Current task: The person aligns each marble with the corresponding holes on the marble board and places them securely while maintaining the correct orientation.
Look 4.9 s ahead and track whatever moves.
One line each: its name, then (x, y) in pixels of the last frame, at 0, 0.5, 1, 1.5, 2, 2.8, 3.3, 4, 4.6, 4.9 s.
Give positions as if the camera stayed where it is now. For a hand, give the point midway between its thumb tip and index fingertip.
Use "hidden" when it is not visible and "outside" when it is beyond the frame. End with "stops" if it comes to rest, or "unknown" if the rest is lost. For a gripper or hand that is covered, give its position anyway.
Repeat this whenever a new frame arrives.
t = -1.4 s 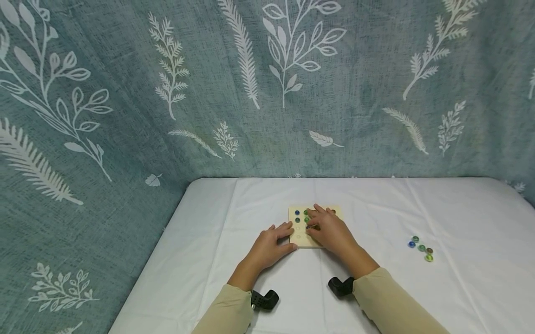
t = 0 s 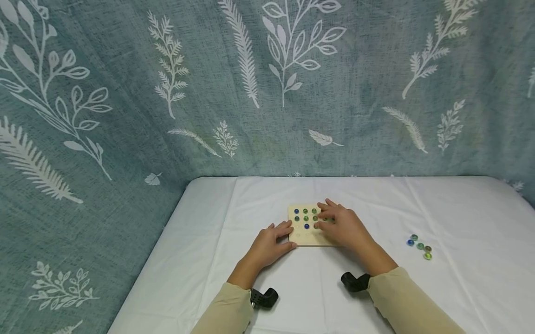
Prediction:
blue glass marble: (410, 242) (410, 242) (410, 242) (410, 242) (410, 242) (408, 241) (384, 225) (336, 225) (299, 226) (297, 227)
right hand: (321, 217) (372, 208) (407, 227) (406, 237) (405, 237) (405, 235) (384, 222) (320, 218) (304, 225) (301, 225)

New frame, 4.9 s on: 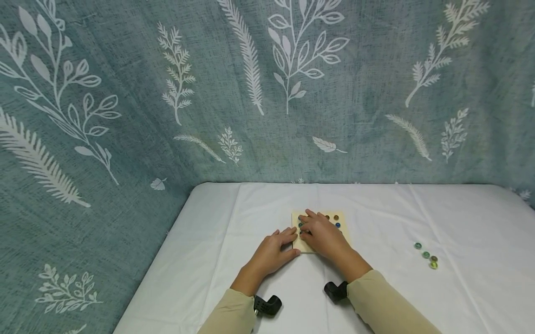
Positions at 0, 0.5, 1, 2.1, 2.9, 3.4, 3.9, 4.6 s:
right hand: (305, 231) (305, 231) (308, 228) (413, 226) (416, 238) unknown

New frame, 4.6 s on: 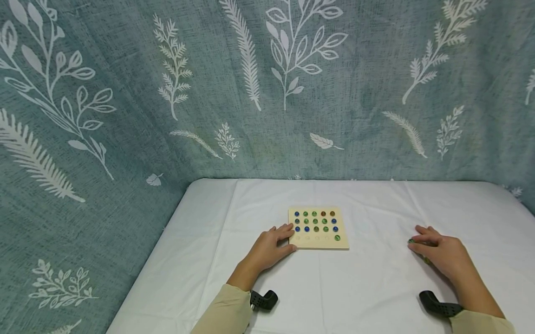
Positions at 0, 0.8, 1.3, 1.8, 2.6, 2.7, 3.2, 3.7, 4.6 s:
green glass marble: (411, 241) (374, 229) (334, 233) (327, 237) stops
right hand: (410, 236) (374, 226) (337, 231) (330, 236) (330, 236) (330, 236) (346, 228) (402, 224) (416, 243)

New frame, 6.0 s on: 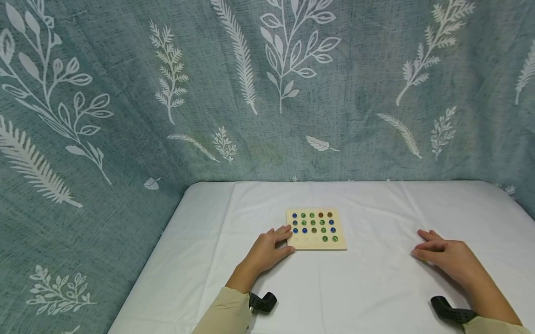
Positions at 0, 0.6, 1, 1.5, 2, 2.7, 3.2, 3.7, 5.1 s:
green glass marble: hidden hidden (408, 241) (361, 231) (325, 231) (315, 238) stops
right hand: (412, 244) (414, 243) (407, 236) (363, 228) (329, 229) (317, 237) (316, 237) (317, 237) (422, 234)

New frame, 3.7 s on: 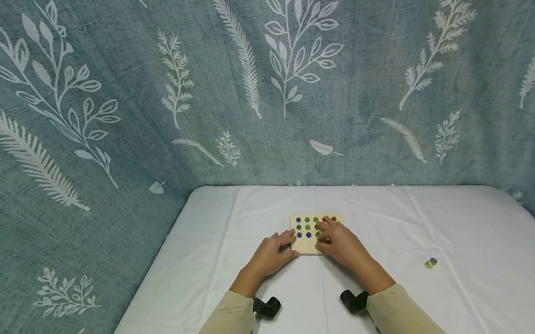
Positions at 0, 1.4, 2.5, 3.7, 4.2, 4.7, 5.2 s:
amber brown glass marble: (433, 261) (433, 261) (433, 261) (432, 260) (421, 248) (366, 237) (321, 239)
right hand: (321, 241) (427, 238) (426, 254) (427, 252) (420, 238) (367, 233) (324, 237)

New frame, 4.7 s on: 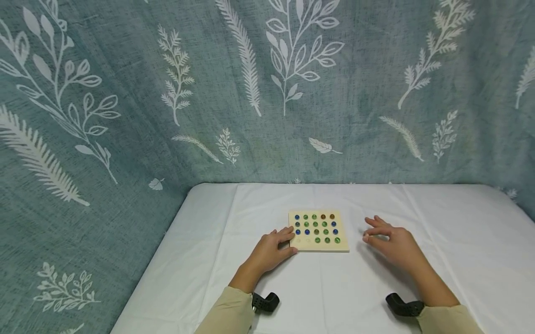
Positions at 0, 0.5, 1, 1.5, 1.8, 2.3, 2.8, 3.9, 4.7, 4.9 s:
amber brown glass marble: (364, 235) (319, 236) (309, 238) stops
yellow-green glass marble: (424, 263) (424, 263) (424, 263) (424, 263) (424, 263) (424, 263) (424, 263) (421, 262) (419, 262) (410, 253)
right hand: (365, 231) (322, 235) (312, 239) (311, 240) (314, 237) (366, 232) (415, 242) (417, 256) (415, 257) (405, 249)

